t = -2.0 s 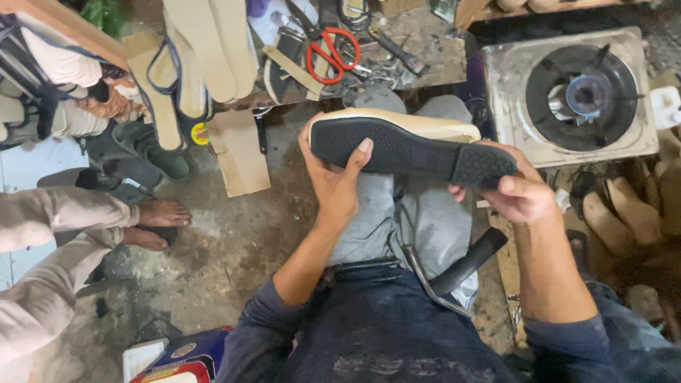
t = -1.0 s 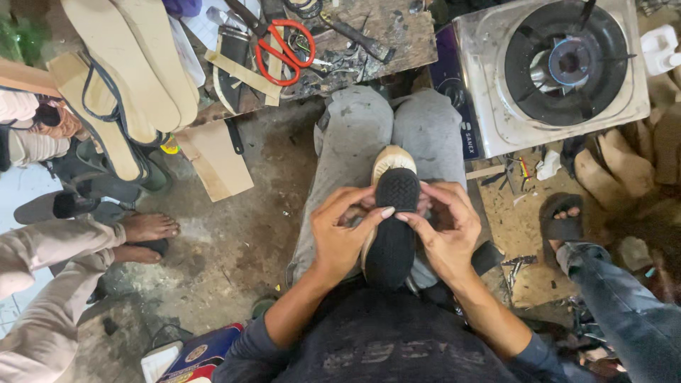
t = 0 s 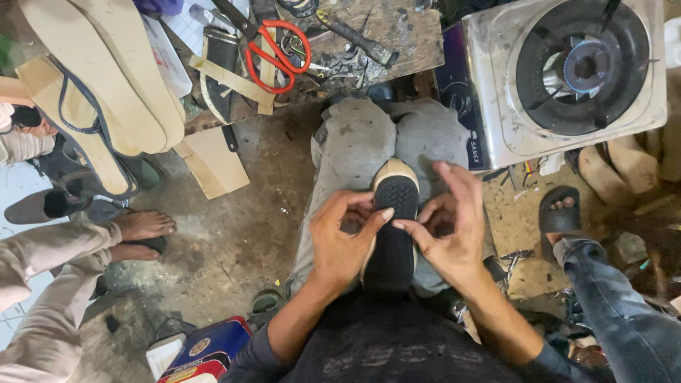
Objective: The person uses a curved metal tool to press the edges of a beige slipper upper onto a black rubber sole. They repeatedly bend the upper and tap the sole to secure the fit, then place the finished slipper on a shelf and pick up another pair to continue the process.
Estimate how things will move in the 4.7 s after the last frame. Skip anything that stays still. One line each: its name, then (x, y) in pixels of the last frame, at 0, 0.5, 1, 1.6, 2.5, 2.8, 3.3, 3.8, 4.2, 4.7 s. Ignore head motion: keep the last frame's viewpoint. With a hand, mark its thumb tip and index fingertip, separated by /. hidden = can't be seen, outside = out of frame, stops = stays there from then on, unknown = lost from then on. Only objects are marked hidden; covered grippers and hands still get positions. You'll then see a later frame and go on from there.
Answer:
beige slipper on a wooden last: (393, 181) (397, 222) (407, 200) (384, 204) (365, 185) (370, 166) (372, 157) (389, 159) (386, 157) (364, 167)
black rubber sole: (392, 234) (394, 269) (413, 231) (388, 240) (376, 216) (369, 189) (370, 181) (391, 181) (395, 181) (387, 192)
left hand: (388, 212)/(374, 196) (410, 242)/(398, 181) (441, 242)/(428, 198) (407, 250)/(411, 228) (362, 215)/(348, 192) (356, 188)/(336, 168) (369, 180)/(353, 163) (382, 189)/(369, 162) (391, 182)/(381, 153) (410, 198)/(404, 159)
right hand: (399, 224)/(439, 166) (406, 259)/(445, 182) (429, 211)/(461, 211) (410, 229)/(428, 226) (370, 224)/(402, 199) (379, 190)/(394, 166) (385, 173)/(398, 167) (412, 184)/(425, 169) (410, 183)/(425, 175) (424, 191)/(435, 185)

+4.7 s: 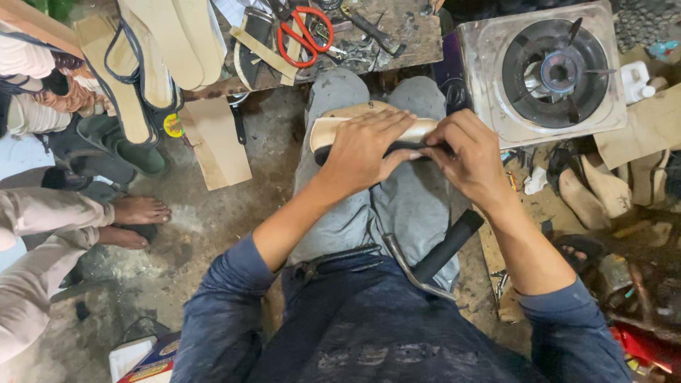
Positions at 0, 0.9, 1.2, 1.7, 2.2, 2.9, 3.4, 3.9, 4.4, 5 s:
beige slipper on a wooden last: (372, 126) (375, 132) (380, 134) (380, 137) (424, 78) (393, 131) (400, 132) (386, 130) (381, 131) (388, 130)
black rubber sole: (392, 150) (394, 157) (395, 159) (391, 162) (430, 107) (375, 164) (380, 165) (378, 162) (376, 157) (390, 156)
left hand: (412, 157)/(409, 119) (427, 155)/(428, 127) (429, 158)/(432, 129) (438, 159)/(432, 133) (413, 114)/(401, 72) (384, 179)/(384, 123) (383, 171)/(383, 138) (370, 171)/(366, 131) (352, 151)/(346, 128) (387, 170)/(380, 154)
right hand: (424, 152)/(435, 140) (441, 153)/(457, 135) (433, 160)/(442, 128) (446, 156)/(445, 137) (447, 146)/(500, 62) (391, 174)/(397, 152) (384, 170)/(400, 157) (379, 166)/(390, 154) (377, 169)/(401, 116) (429, 165)/(432, 120)

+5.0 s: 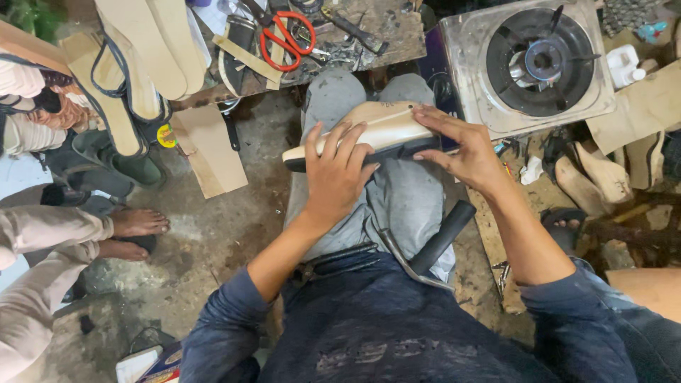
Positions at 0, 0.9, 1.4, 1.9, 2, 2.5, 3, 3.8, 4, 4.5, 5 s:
beige slipper on a wooden last: (375, 128) (375, 129) (368, 130) (365, 132) (363, 130) (364, 135) (362, 137) (358, 138) (359, 134) (359, 133) (368, 103)
black rubber sole: (378, 153) (377, 152) (373, 155) (368, 155) (367, 153) (361, 159) (357, 161) (353, 163) (353, 160) (345, 154) (371, 128)
left hand: (376, 167)/(368, 152) (382, 158)/(366, 149) (362, 168)/(362, 143) (364, 160)/(355, 153) (364, 159)/(355, 151) (350, 167)/(337, 134) (347, 160)/(339, 135) (305, 158)/(311, 141) (294, 146)/(303, 138) (271, 107)/(295, 90) (366, 136)/(359, 92)
right hand: (417, 160)/(417, 115) (407, 148)/(409, 116) (393, 165)/(386, 116) (380, 157)/(382, 122) (378, 157)/(379, 121) (363, 169)/(359, 123) (353, 167)/(352, 126) (351, 169)/(351, 125) (350, 165)/(350, 120) (381, 183)/(376, 125) (379, 146)/(395, 72)

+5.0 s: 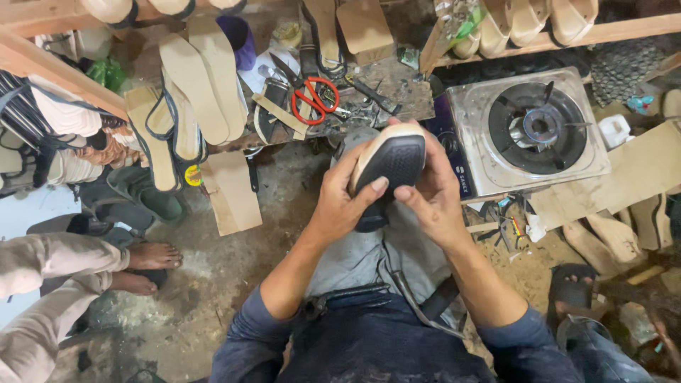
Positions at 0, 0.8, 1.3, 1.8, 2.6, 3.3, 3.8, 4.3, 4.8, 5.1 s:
beige slipper on a wooden last: (385, 154) (360, 149) (349, 145) (370, 153) (385, 159) (372, 165) (371, 170) (434, 229) (376, 214) (377, 233)
black rubber sole: (387, 176) (360, 165) (351, 153) (370, 156) (385, 159) (375, 180) (370, 183) (411, 225) (392, 196) (398, 229)
curved metal hammer with black handle: (434, 304) (434, 304) (434, 304) (434, 304) (434, 304) (434, 304) (434, 304) (434, 304) (439, 301) (456, 308)
left hand: (382, 183)/(377, 145) (360, 166)/(354, 136) (356, 155)/(339, 121) (380, 170)/(358, 120) (392, 170)/(378, 127) (384, 194)/(369, 152) (376, 191)/(362, 148) (380, 151)/(424, 159) (336, 127)/(381, 127) (379, 169)/(376, 153)
right hand: (394, 191)/(410, 130) (357, 148)/(359, 119) (363, 158)/(364, 110) (365, 235)/(387, 170) (372, 248)/(394, 180) (393, 172)/(387, 141) (418, 174)/(397, 135) (435, 252)/(418, 223) (448, 319)/(421, 291) (456, 319)/(438, 297)

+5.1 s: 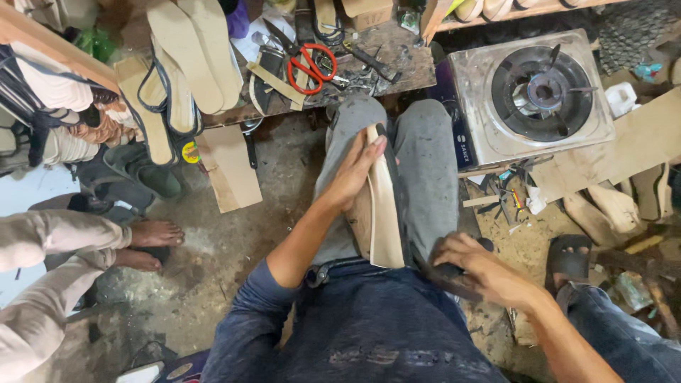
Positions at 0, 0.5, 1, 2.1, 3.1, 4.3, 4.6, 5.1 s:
beige slipper on a wooden last: (377, 204) (383, 218) (380, 221) (385, 218) (411, 159) (395, 162) (392, 161) (389, 180)
black rubber sole: (398, 200) (405, 214) (402, 216) (406, 205) (430, 154) (440, 198) (436, 201) (412, 200)
curved metal hammer with black handle: (455, 273) (466, 222) (452, 184) (444, 117) (499, 151) (530, 240) (515, 237) (476, 256)
left hand: (378, 138)/(376, 123) (385, 140)/(405, 143) (378, 130)/(402, 159) (381, 136)/(405, 165) (420, 93)/(466, 93) (454, 148)/(473, 174) (449, 152)/(470, 179) (387, 178)/(345, 144)
right hand: (454, 286)/(437, 266) (460, 206)/(446, 190) (433, 197)/(424, 188) (427, 156)/(420, 156) (499, 168)/(486, 146) (480, 237)/(482, 218) (476, 226)/(477, 207) (456, 246)/(449, 225)

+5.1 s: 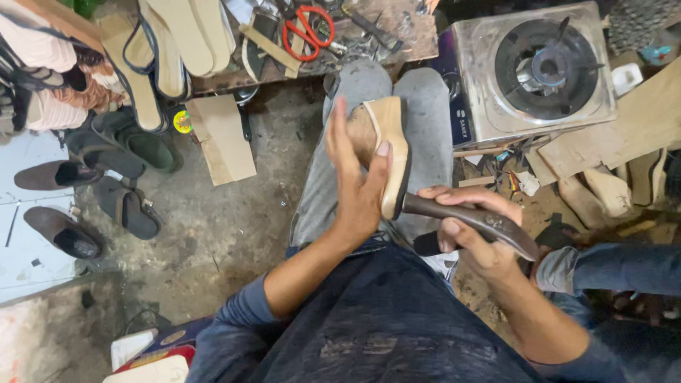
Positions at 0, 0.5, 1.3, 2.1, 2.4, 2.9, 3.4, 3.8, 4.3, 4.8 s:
beige slipper on a wooden last: (383, 149) (382, 162) (384, 152) (390, 159) (390, 163) (394, 164) (388, 168) (399, 113) (609, 57) (602, 64)
black rubber sole: (405, 170) (410, 175) (410, 157) (414, 165) (415, 167) (419, 169) (411, 176) (432, 126) (638, 68) (620, 39)
curved metal hammer with black handle: (466, 223) (474, 263) (456, 249) (464, 203) (462, 183) (456, 153) (460, 176) (416, 244) stops
left hand: (381, 147)/(339, 110) (399, 178)/(387, 172) (397, 180)/(387, 165) (402, 193)/(392, 174) (402, 196)/(391, 176) (408, 196)/(393, 174) (399, 201)/(383, 174) (418, 172)/(391, 125) (388, 224)/(400, 200) (375, 207)/(386, 189)
right hand: (447, 218)/(442, 198) (456, 255)/(448, 240) (434, 238)/(436, 229) (440, 196)/(442, 191) (441, 180)/(442, 176) (440, 153)/(442, 148) (450, 166)/(442, 156) (417, 215)/(449, 147) (585, 106)/(655, 49) (598, 93)/(629, 47)

